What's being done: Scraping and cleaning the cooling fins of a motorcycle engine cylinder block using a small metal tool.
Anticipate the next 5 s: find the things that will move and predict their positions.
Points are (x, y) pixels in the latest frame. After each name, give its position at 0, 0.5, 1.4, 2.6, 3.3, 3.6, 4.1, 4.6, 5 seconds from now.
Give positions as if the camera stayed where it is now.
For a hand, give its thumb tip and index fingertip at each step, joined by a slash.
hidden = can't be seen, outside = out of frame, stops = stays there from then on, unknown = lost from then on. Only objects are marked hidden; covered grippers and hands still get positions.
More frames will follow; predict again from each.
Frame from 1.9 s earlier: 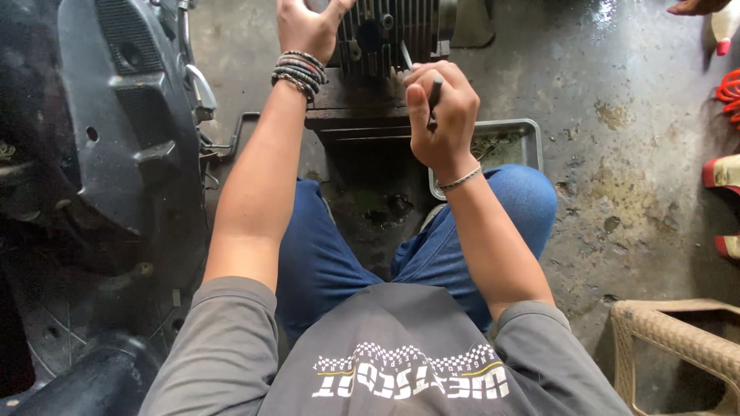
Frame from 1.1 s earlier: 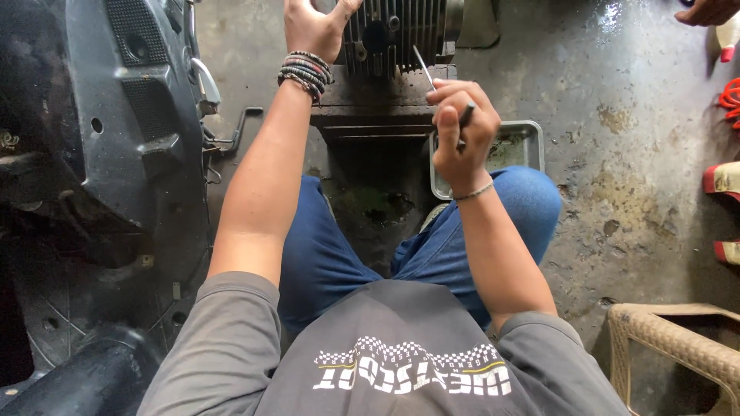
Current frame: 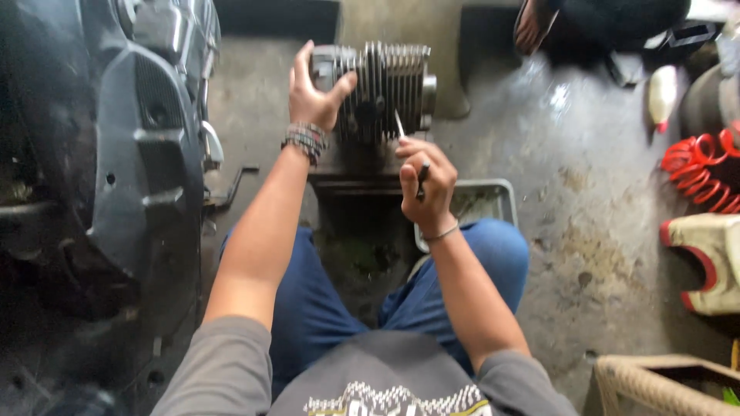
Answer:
right hand: (400, 165)/(403, 175) (395, 168)/(403, 176) (391, 166)/(393, 175) (381, 156)/(391, 173) (389, 164)/(395, 177) (380, 167)/(392, 178) (385, 156)/(392, 167) (431, 154)/(423, 177) (411, 149)/(407, 160)

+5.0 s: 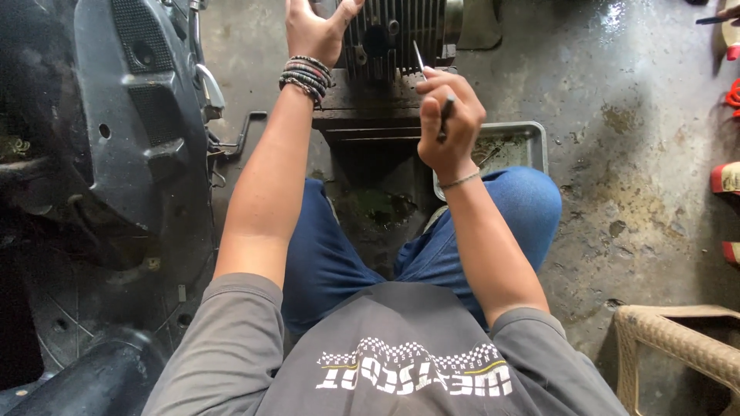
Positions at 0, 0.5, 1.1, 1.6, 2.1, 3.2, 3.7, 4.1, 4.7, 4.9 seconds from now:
thin metal scraper with black handle: (430, 86) (428, 83) (414, 86) (420, 91) (419, 91) (411, 114) (422, 106) (423, 100) (423, 114) (425, 102)
left hand: outside outside/(329, 8) outside/(326, 7) outside/(328, 26) outside/(329, 11) (373, 4)/outside (372, 14)/outside stops
right hand: (425, 96)/(420, 110) (423, 90)/(418, 105) (396, 101)/(407, 115) (410, 94)/(412, 111) (412, 104)/(412, 118) (388, 120)/(406, 131) (409, 114)/(410, 119) (412, 106)/(412, 117) (413, 113)/(415, 132) (419, 110)/(416, 126)

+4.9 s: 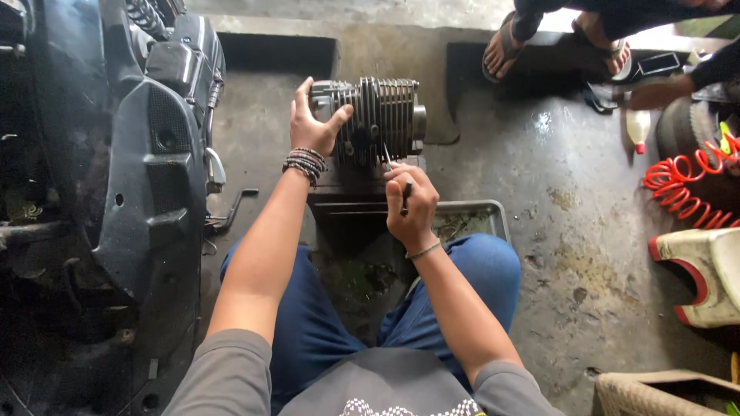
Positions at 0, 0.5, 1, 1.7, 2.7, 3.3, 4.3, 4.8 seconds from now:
thin metal scraper with black handle: (395, 174) (418, 172) (410, 168) (414, 161) (403, 168) (426, 152) (434, 160) (426, 153)
left hand: (352, 107)/(311, 79) (344, 107)/(304, 77) (347, 105)/(306, 76) (355, 101)/(319, 86) (350, 102)/(308, 74) (351, 101)/(314, 76) (353, 99)/(312, 70) (350, 91)/(321, 92)
right hand: (391, 180)/(390, 193) (424, 178)/(418, 196) (405, 174)/(403, 185) (418, 169)/(408, 178) (398, 170)/(396, 183) (427, 161)/(418, 172) (443, 165)/(432, 185) (428, 154)/(418, 167)

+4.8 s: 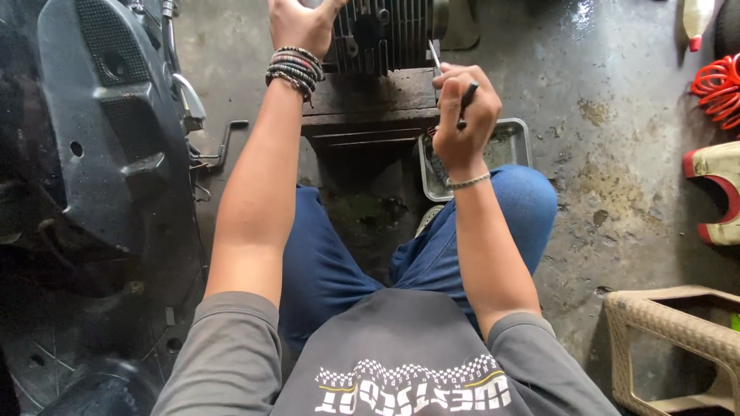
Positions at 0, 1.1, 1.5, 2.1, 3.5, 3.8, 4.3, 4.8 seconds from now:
thin metal scraper with black handle: (446, 79) (454, 80) (459, 80) (433, 93) (440, 90) (417, 85) (423, 108) (426, 104)
left hand: outside outside (350, 3)/outside (348, 4)/outside (346, 1)/outside (345, 4)/(308, 1) (354, 7)/outside (358, 13)/outside
right hand: (450, 79)/(435, 97) (466, 68)/(447, 99) (456, 68)/(442, 102) (443, 90)/(432, 120) (454, 93)/(439, 122) (414, 91)/(404, 102) (424, 103)/(413, 129) (431, 107)/(419, 132)

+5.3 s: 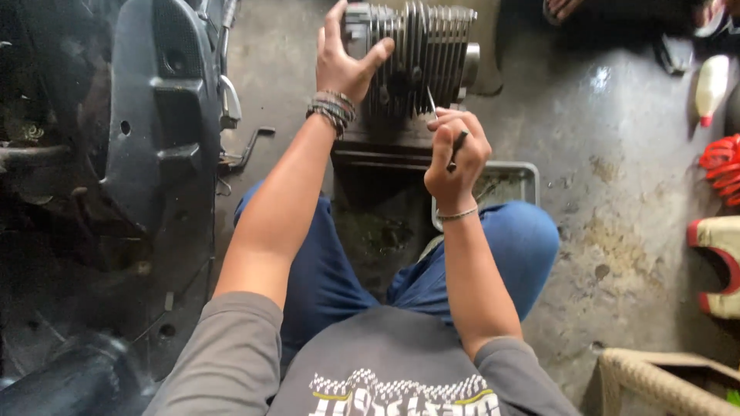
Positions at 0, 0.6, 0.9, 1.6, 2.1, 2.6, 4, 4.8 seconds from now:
thin metal scraper with black handle: (442, 125) (448, 129) (424, 138) (432, 104) (433, 112) (462, 105) (427, 67) (433, 78)
left hand: (390, 45)/(344, 3) (397, 33)/outside (396, 39)/outside (399, 35)/(355, 20) (403, 32)/(363, 19) (394, 22)/(361, 13) (396, 53)/(353, 4) (395, 55)/(358, 4)
right hand: (441, 126)/(429, 133) (459, 137)/(442, 157) (417, 144)/(410, 139) (454, 110)/(431, 134) (440, 132)/(429, 147) (484, 114)/(461, 139) (427, 70)/(418, 86) (429, 85)/(424, 96)

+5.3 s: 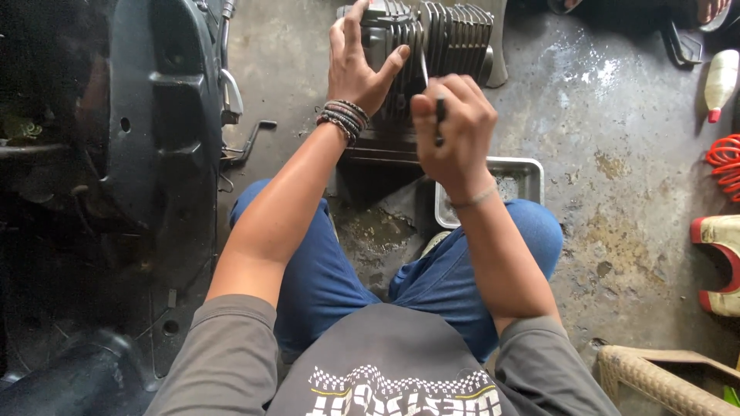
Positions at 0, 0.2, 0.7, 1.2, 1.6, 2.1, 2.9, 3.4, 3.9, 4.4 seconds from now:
thin metal scraper with black handle: (429, 90) (447, 79) (445, 85) (443, 68) (441, 79) (423, 80) (429, 79) (436, 78) (430, 104) (437, 88)
left hand: (406, 51)/(363, 0) (406, 53)/(364, 1) (405, 52)/(365, 2) (403, 46)/(363, 3) (410, 46)/(370, 0) (409, 43)/outside (406, 45)/outside (403, 41)/outside (403, 39)/outside (393, 33)/outside
right hand: (417, 94)/(421, 110) (458, 79)/(437, 99) (460, 82)/(433, 100) (459, 49)/(442, 93) (445, 71)/(431, 94) (409, 84)/(416, 95) (424, 88)/(419, 95) (438, 75)/(425, 92) (420, 112)/(422, 121) (444, 80)/(425, 99)

